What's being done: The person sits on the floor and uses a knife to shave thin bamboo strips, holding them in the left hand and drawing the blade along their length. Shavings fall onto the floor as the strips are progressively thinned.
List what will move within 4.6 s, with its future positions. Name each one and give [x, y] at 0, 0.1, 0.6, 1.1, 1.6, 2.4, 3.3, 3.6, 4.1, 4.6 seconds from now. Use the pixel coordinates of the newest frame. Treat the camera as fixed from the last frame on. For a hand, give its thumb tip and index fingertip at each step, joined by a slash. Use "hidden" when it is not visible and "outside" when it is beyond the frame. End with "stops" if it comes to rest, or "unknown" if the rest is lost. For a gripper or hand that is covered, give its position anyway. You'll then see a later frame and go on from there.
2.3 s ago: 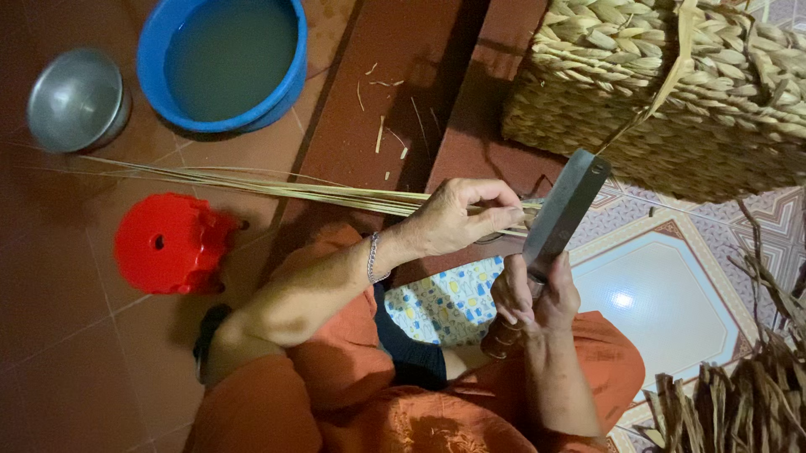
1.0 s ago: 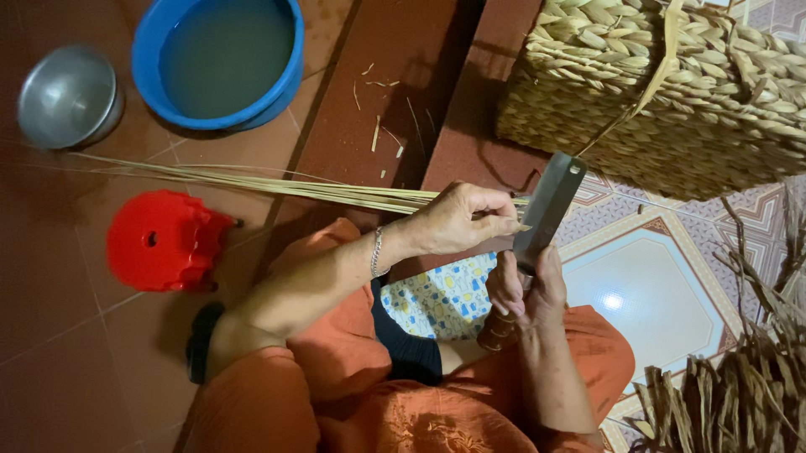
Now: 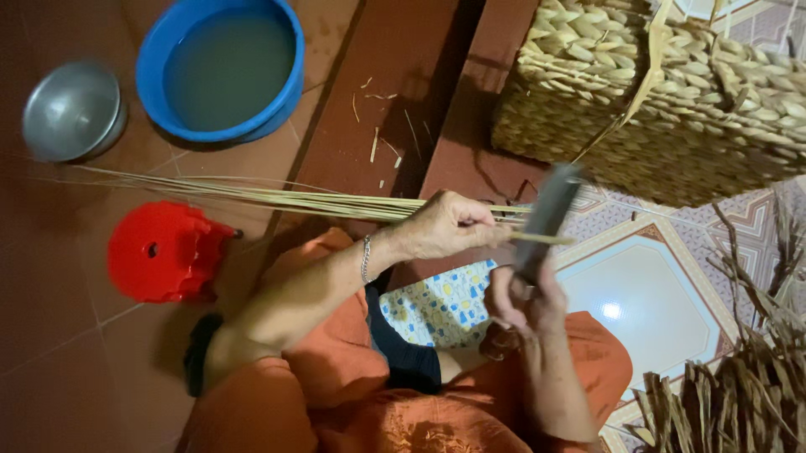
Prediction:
cleaver knife with wooden handle: [534, 252] [516, 255] [574, 246] [516, 249] [512, 251] [517, 242] [523, 239] [579, 243] [573, 310] [670, 371]
thin bamboo strip: [422, 220] [423, 222] [442, 210] [463, 219] [480, 224] [494, 214] [490, 212] [491, 208] [552, 273] [584, 285]
left hand: [504, 237]/[497, 244] [505, 243]/[495, 244] [478, 220]/[463, 230] [498, 225]/[478, 234] [495, 227]/[484, 233] [500, 218]/[485, 226] [498, 213]/[488, 218] [498, 211]/[483, 218] [559, 273]/[538, 280] [584, 283]/[570, 287]
right hand: [559, 255]/[491, 265] [542, 258]/[493, 242] [600, 249]/[542, 212] [537, 245]/[484, 227] [533, 248]/[492, 229] [538, 238]/[500, 221] [543, 228]/[504, 217] [610, 236]/[559, 208] [599, 307]/[553, 286] [718, 374]/[660, 319]

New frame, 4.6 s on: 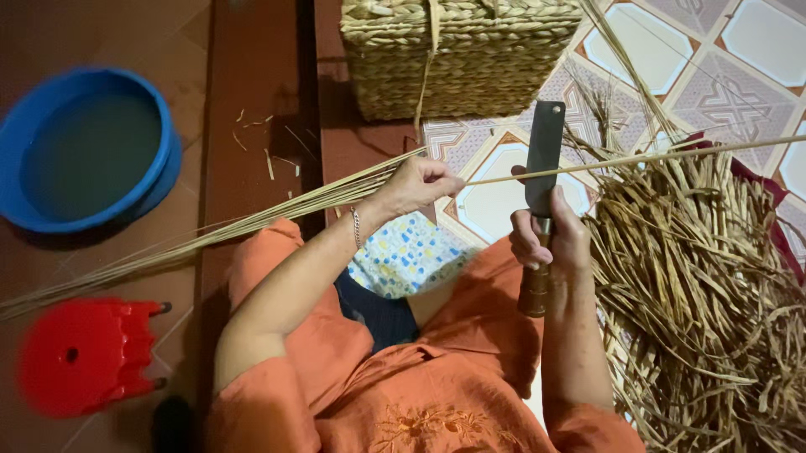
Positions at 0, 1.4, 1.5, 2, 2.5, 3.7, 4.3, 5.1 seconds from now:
cleaver knife with wooden handle: [539, 204] [476, 190] [469, 190] [459, 190] [494, 178] [455, 193] [447, 171] [440, 181]
thin bamboo strip: [463, 184] [452, 187] [450, 186] [440, 187] [411, 176] [441, 190] [416, 169] [408, 181]
left hand: [462, 181]/[456, 192] [458, 174]/[442, 183] [455, 173]/[441, 181] [438, 174]/[427, 182] [407, 167]/[401, 172] [439, 179]/[425, 187] [411, 157]/[404, 169] [400, 170]/[394, 177]
right hand: [564, 185]/[515, 172] [491, 176]/[460, 174] [486, 177]/[457, 171] [475, 179]/[441, 167] [515, 167]/[474, 150] [470, 180]/[437, 174] [464, 156]/[423, 153] [450, 166]/[415, 171]

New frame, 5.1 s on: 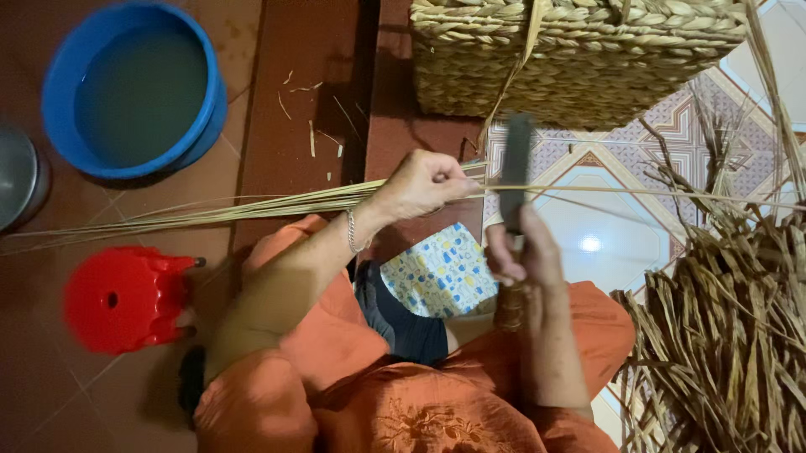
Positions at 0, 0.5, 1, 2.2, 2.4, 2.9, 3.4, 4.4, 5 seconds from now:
cleaver knife with wooden handle: [513, 216] [502, 211] [492, 217] [416, 282] [423, 300] [626, 204] [485, 204] [512, 238] [519, 224]
thin bamboo strip: [476, 187] [467, 178] [452, 173] [432, 139] [450, 136] [477, 187] [571, 205] stops
thin bamboo strip: hidden hidden hidden hidden hidden hidden hidden [429, 171] [430, 197]
left hand: [471, 187]/[462, 192] [467, 181]/[458, 183] [451, 171]/[453, 177] [354, 134]/[355, 131] [341, 133]/[339, 132] [247, 180]/[235, 175] [312, 164]/[310, 139] [485, 152]/[484, 153] [491, 191]/[495, 186]
right hand: [529, 204]/[488, 198] [517, 194]/[497, 206] [503, 206]/[482, 189] [410, 273]/[387, 256] [426, 299]/[400, 277] [662, 195]/[617, 163] [499, 188]/[464, 185] [509, 210]/[499, 191] [546, 220]/[494, 217]

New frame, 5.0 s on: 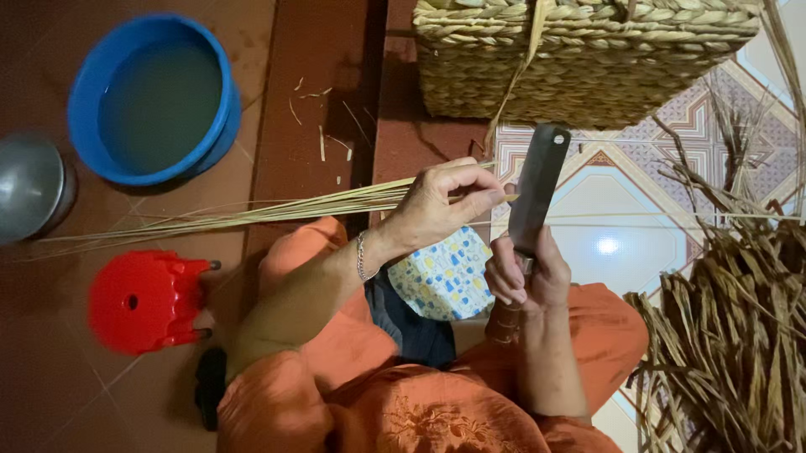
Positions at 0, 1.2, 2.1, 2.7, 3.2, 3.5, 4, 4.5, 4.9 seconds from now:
cleaver knife with wooden handle: [525, 230] [533, 240] [536, 241] [534, 239] [530, 236] [531, 232] [532, 232] [541, 231] [549, 226]
left hand: [496, 198]/[500, 193] [503, 205]/[503, 207] [505, 209]/[507, 209] [510, 210]/[506, 213] [513, 211]/[508, 212] [514, 209]/[508, 211] [504, 211]/[500, 213] [496, 213]/[493, 211] [496, 206]/[486, 209]
right hand: [553, 227]/[500, 224] [562, 238]/[516, 209] [565, 245]/[515, 210] [561, 243]/[509, 223] [557, 239]/[507, 219] [559, 230]/[500, 239] [561, 225]/[512, 204] [572, 227]/[520, 201] [575, 224]/[510, 204]

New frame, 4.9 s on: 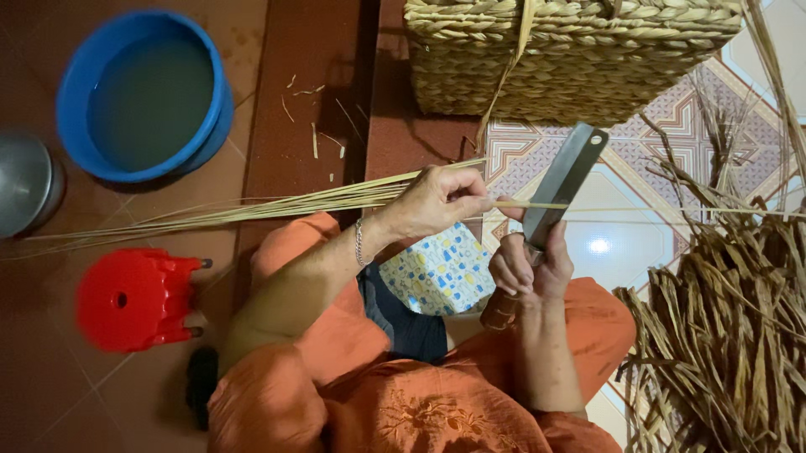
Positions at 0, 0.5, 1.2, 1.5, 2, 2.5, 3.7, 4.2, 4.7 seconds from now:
cleaver knife with wooden handle: [543, 223] [527, 229] [527, 231] [544, 234] [554, 228] [516, 230] [546, 230] [512, 231] [554, 229]
thin bamboo strip: [441, 203] [452, 210] [472, 211] [480, 210] [481, 203] [492, 208] [484, 203] [497, 208] [484, 200]
left hand: [490, 204]/[480, 206] [492, 214]/[491, 212] [487, 216]/[487, 211] [481, 212]/[481, 214] [477, 208]/[474, 204] [492, 211]/[488, 212] [479, 205]/[479, 206] [497, 210]/[494, 216] [479, 203]/[472, 209]
right hand: [569, 220]/[504, 202] [553, 227]/[503, 217] [557, 229]/[505, 208] [570, 235]/[514, 200] [583, 225]/[538, 191] [542, 229]/[498, 198] [574, 228]/[527, 195] [537, 225]/[489, 207] [582, 224]/[529, 193]

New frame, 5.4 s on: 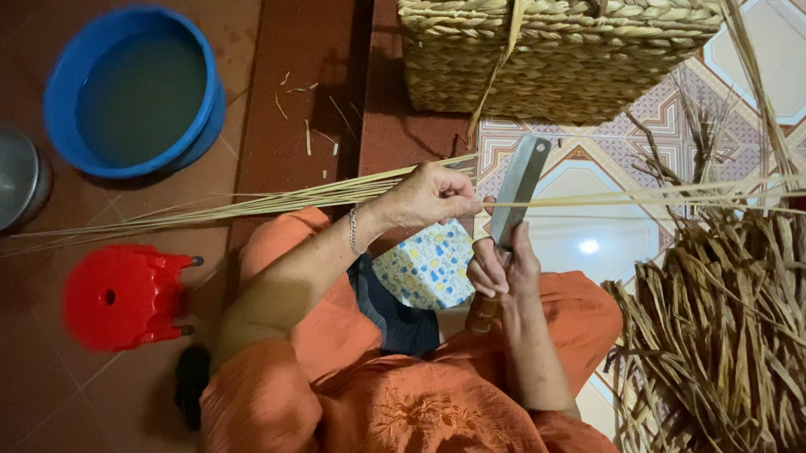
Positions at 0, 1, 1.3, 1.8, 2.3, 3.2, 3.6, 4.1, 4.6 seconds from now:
cleaver knife with wooden handle: [508, 229] [484, 231] [487, 228] [509, 225] [549, 227] [506, 223] [496, 227] [520, 216] [499, 221]
thin bamboo strip: [485, 204] [497, 194] [488, 193] [482, 193] [460, 155] [477, 203] [479, 207] [469, 196] [466, 195]
left hand: [479, 208]/[472, 213] [503, 197]/[502, 191] [500, 194]/[498, 186] [479, 189]/[484, 150] [453, 156]/[452, 154] [472, 205]/[462, 208] [477, 205]/[466, 211] [465, 196]/[444, 205] [467, 197]/[446, 207]
right hand: [530, 221]/[487, 202] [504, 204]/[487, 252] [507, 207]/[493, 255] [532, 206]/[489, 209] [574, 223]/[529, 188] [528, 211]/[479, 194] [518, 213]/[473, 210] [544, 204]/[495, 195] [521, 205]/[479, 197]

